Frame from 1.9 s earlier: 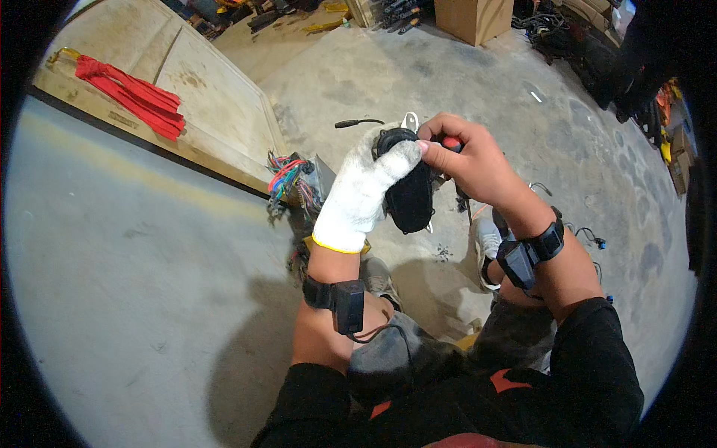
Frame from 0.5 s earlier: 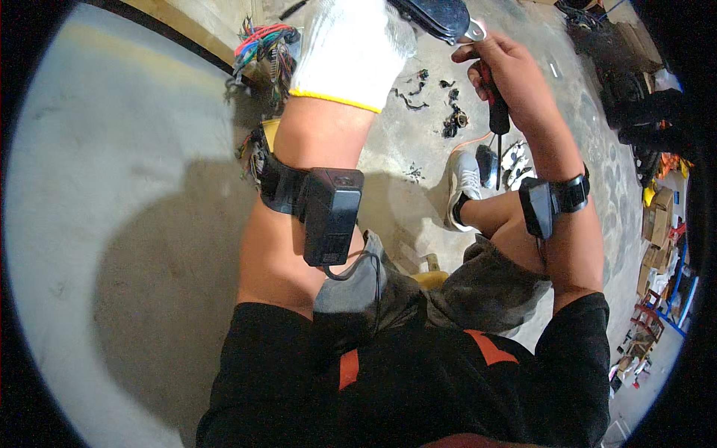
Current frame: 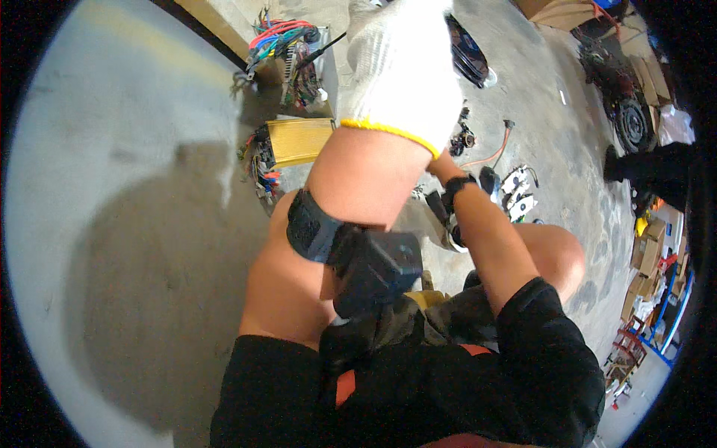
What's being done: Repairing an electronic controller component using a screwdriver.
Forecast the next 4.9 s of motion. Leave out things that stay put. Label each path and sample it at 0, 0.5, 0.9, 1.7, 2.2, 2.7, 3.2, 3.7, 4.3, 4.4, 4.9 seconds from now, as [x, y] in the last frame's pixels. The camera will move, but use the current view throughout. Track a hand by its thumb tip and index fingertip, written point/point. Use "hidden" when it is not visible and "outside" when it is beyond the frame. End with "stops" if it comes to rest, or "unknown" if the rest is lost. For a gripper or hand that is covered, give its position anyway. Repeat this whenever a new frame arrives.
black oval controller display unit: [462, 47] [402, 37] [371, 24] [432, 45] [375, 55] [412, 44] [403, 71] [458, 87] [480, 188] [498, 164] [505, 114]
red and black screwdriver: hidden hidden hidden [512, 142] [539, 140] [522, 137] [525, 119] [576, 182] [621, 276] [623, 265] [588, 180]
small dark screw: hidden hidden hidden hidden hidden hidden hidden hidden [629, 216] [633, 198] [568, 109]
left hand: outside outside outside [431, 21]/[438, 10] [364, 17]/[378, 18] [422, 21]/[417, 28] [416, 32]/[410, 14] [500, 42]/[476, 7] [499, 138]/[500, 128] [520, 116]/[517, 110] [520, 67]/[518, 77]
right hand: [411, 152]/[418, 150] [408, 178]/[416, 180] [413, 166]/[419, 170] [500, 136]/[506, 141] [522, 140]/[527, 140] [508, 133]/[513, 130] [515, 108]/[520, 111] [666, 189]/[656, 188] [647, 213]/[628, 202] [653, 190]/[631, 186] [581, 122]/[567, 112]

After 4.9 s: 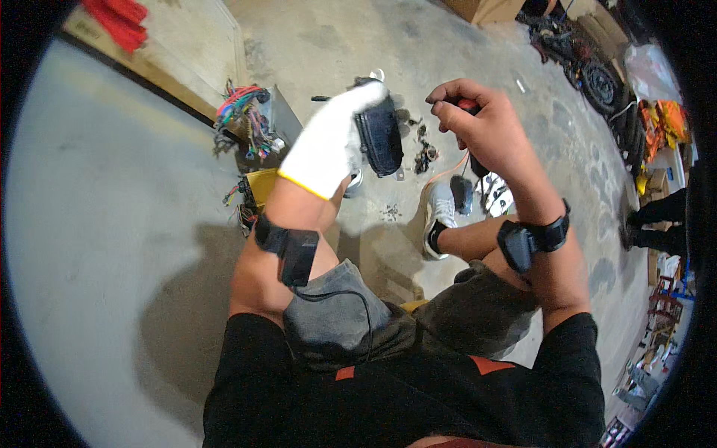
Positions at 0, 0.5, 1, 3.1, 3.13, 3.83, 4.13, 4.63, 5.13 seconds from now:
black oval controller display unit: [379, 130] [394, 124] [412, 134] [412, 145] [410, 146] stops
red and black screwdriver: [476, 151] [467, 93] [460, 95] hidden hidden [502, 76] [493, 71] [491, 71] [467, 80]
small dark screw: [430, 102] [424, 87] [409, 83] hidden hidden hidden hidden hidden hidden
left hand: [375, 91]/[384, 98] [393, 97]/[403, 87] [426, 113]/[427, 93] [429, 126]/[416, 87] [428, 124]/[416, 87] [408, 115]/[405, 97] [419, 124]/[416, 100] [418, 122]/[415, 100] [415, 120]/[412, 102]
right hand: [442, 106]/[435, 105] [437, 84]/[430, 77] [423, 90]/[422, 82] [436, 91]/[448, 96] [451, 79]/[458, 91] [546, 53]/[546, 37] [534, 45]/[535, 36] [536, 49]/[538, 35] [506, 97]/[535, 69]

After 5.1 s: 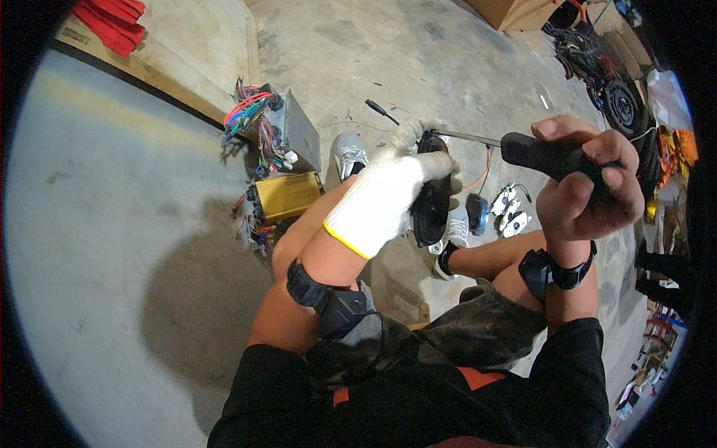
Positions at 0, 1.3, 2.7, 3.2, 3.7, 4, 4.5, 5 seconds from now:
black oval controller display unit: [431, 192] [424, 206] [417, 203] [414, 198] [413, 195] [412, 195] [413, 195] [414, 201]
red and black screwdriver: [532, 152] [531, 131] [523, 135] [524, 126] [521, 115] [516, 114] [515, 122] [519, 125]
left hand: [448, 162]/[443, 134] [448, 181]/[438, 148] [437, 179]/[420, 144] [435, 173]/[420, 138] [434, 171]/[425, 139] [434, 170]/[424, 138] [436, 171]/[424, 143] [437, 174]/[424, 146]
right hand: [571, 185]/[613, 165] [589, 131]/[597, 89] [573, 133]/[576, 85] [571, 130]/[585, 79] [569, 112]/[588, 69] [572, 112]/[573, 73] [579, 134]/[578, 71] [572, 128]/[565, 74]

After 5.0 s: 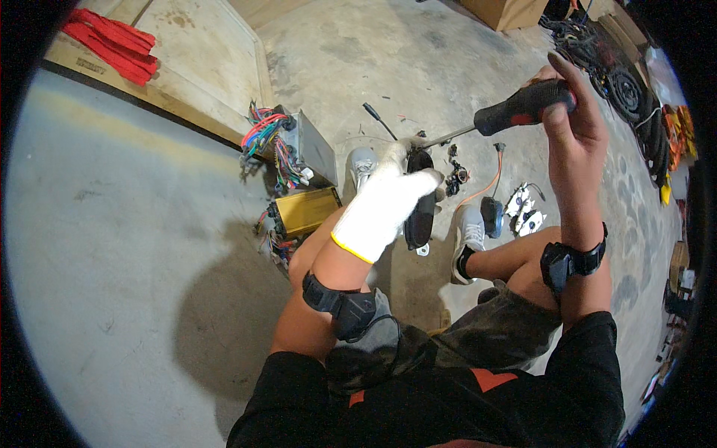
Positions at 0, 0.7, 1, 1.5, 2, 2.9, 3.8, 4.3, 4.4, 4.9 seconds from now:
right hand: [554, 107]/[542, 57] [544, 94]/[541, 47] [545, 106]/[536, 52] [543, 93]/[541, 48] [531, 92]/[546, 41] [531, 109]/[538, 61] [543, 99]/[544, 50] [540, 117]/[549, 54] [530, 112]/[544, 60] [557, 126]/[547, 63]

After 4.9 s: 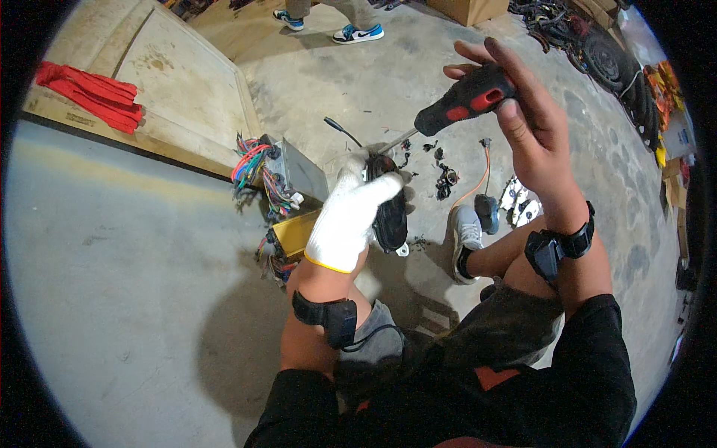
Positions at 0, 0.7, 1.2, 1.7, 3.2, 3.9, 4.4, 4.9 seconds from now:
black oval controller display unit: [388, 204] [391, 204] [394, 209] [391, 206] [339, 167] [333, 166] [333, 163] [339, 151]
red and black screwdriver: [449, 108] [436, 114] [445, 113] [445, 118] hidden hidden [449, 224] [436, 208]
left hand: [396, 179]/[386, 154] [398, 176]/[387, 158] [407, 184]/[398, 164] [403, 181]/[394, 157] [304, 159]/[315, 143] [291, 179]/[306, 158] [290, 156]/[310, 131] [286, 147]/[305, 122]
right hand: [503, 104]/[481, 42] [469, 114]/[461, 52] [455, 110]/[464, 72] [468, 122]/[463, 74] [420, 240]/[423, 233] [420, 240]/[421, 240] [410, 228]/[411, 226] [424, 115]/[431, 113]

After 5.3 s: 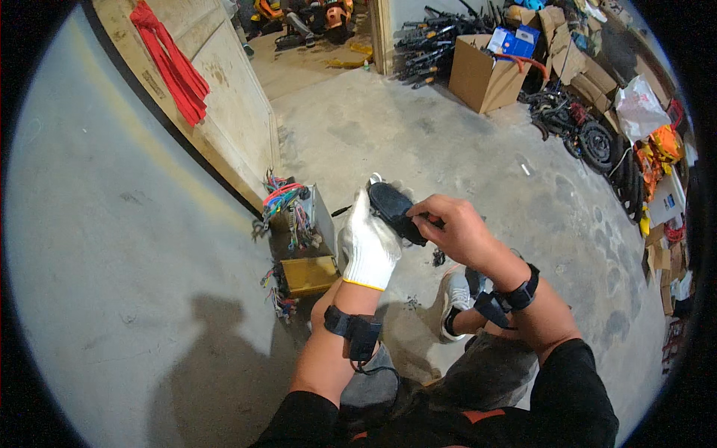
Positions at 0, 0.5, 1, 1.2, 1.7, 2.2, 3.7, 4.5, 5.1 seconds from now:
black oval controller display unit: [395, 211] [408, 207] [419, 211] [426, 213] [425, 212] [429, 213] [426, 214] [423, 219] [426, 221]
red and black screwdriver: [435, 220] [440, 209] [446, 204] [448, 207] [444, 210] [445, 215] hidden [496, 162] [473, 170]
small dark screw: [406, 216] [407, 201] [417, 203] [415, 205] [414, 206] [416, 207] [409, 206] hidden hidden
left hand: [359, 191]/[384, 181] [374, 182]/[398, 175] [385, 180]/[411, 176] [394, 181]/[421, 181] [395, 184]/[421, 180] [398, 184]/[421, 179] [394, 184]/[418, 179] [387, 195]/[407, 193] [392, 193]/[409, 194]
right hand: [417, 221]/[416, 213] [418, 209]/[416, 202] [427, 210]/[427, 199] [426, 207]/[424, 199] [425, 210]/[422, 202] [430, 211]/[426, 204] [423, 214]/[421, 206] [506, 148]/[524, 117] [496, 166]/[511, 126]

